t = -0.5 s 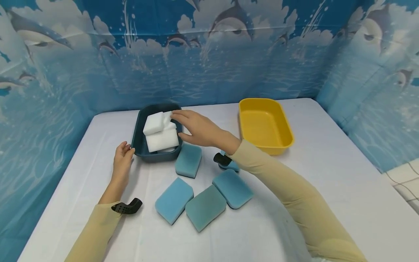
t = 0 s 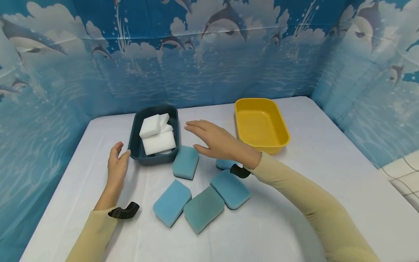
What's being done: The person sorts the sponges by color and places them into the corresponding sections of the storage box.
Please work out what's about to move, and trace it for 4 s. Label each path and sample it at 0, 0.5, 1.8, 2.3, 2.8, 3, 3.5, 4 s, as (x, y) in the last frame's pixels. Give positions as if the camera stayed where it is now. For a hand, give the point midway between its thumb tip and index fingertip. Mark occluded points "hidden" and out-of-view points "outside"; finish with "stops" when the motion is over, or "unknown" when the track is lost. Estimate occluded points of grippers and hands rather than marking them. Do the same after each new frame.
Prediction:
light blue sponge: (172, 203) (172, 203) (172, 203) (172, 203) (173, 203) (173, 203) (169, 202) (170, 195)
left hand: (129, 145) (132, 157) (177, 188) (181, 199) (180, 205) (180, 204) (174, 204) (174, 198)
right hand: (196, 137) (235, 150) (295, 136) (292, 132) (292, 129) stops

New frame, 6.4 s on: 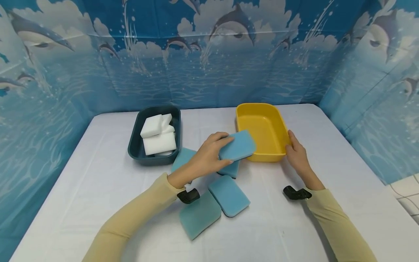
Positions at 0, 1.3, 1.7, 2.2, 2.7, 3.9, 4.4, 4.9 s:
light blue sponge: (237, 146) (260, 127) (262, 123) (259, 129) stops
left hand: (240, 149) (263, 129) (266, 125) (264, 118) (252, 123) (241, 136) (230, 146) (221, 159)

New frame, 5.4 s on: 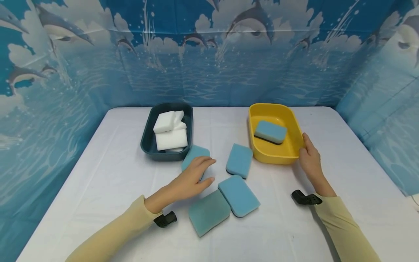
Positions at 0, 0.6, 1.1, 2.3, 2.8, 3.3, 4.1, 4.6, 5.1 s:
gray-green sponge: (209, 213) (209, 213) (209, 213) (210, 210) (207, 210) (209, 204) (234, 185) (250, 174) (264, 164)
left hand: (221, 169) (210, 178) (210, 197) (214, 212) (211, 210) (212, 204) (237, 185) (252, 175) (266, 164)

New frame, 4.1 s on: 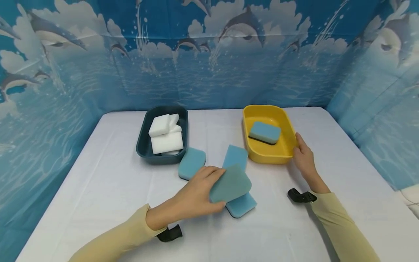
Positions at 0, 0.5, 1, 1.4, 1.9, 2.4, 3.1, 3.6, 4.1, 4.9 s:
gray-green sponge: (230, 185) (245, 174) (258, 163) (264, 152) (272, 143) (275, 139) (274, 137) (269, 134) stops
left hand: (232, 185) (247, 175) (260, 164) (265, 153) (273, 143) (278, 138) (274, 137) (272, 131) (274, 130) (267, 130)

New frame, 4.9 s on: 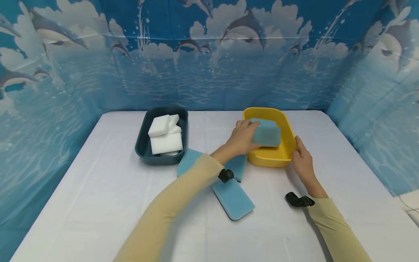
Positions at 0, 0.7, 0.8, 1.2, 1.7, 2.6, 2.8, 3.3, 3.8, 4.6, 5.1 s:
teal blue sponge: (188, 161) (188, 161) (188, 161) (188, 161) (188, 161) (188, 161) (188, 161) (192, 163) (194, 162) (212, 153) (230, 144)
left hand: (267, 133) (257, 137) (256, 137) (247, 144) (239, 153) (211, 167) (206, 168) (206, 169) (204, 166) (219, 157) (239, 148)

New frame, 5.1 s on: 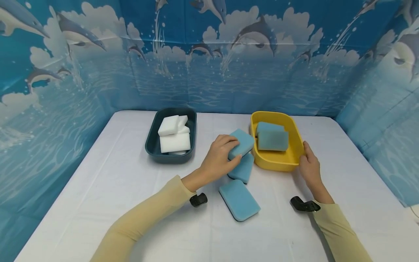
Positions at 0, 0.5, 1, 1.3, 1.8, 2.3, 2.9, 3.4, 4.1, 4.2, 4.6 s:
teal blue sponge: (240, 144) (256, 141) (271, 142) (275, 141) (279, 143) (282, 145) (277, 145) (274, 144) stops
left hand: (247, 149) (263, 146) (277, 146) (281, 145) (287, 146) (290, 148) (281, 154) (279, 146) (274, 152) (273, 153) (267, 157)

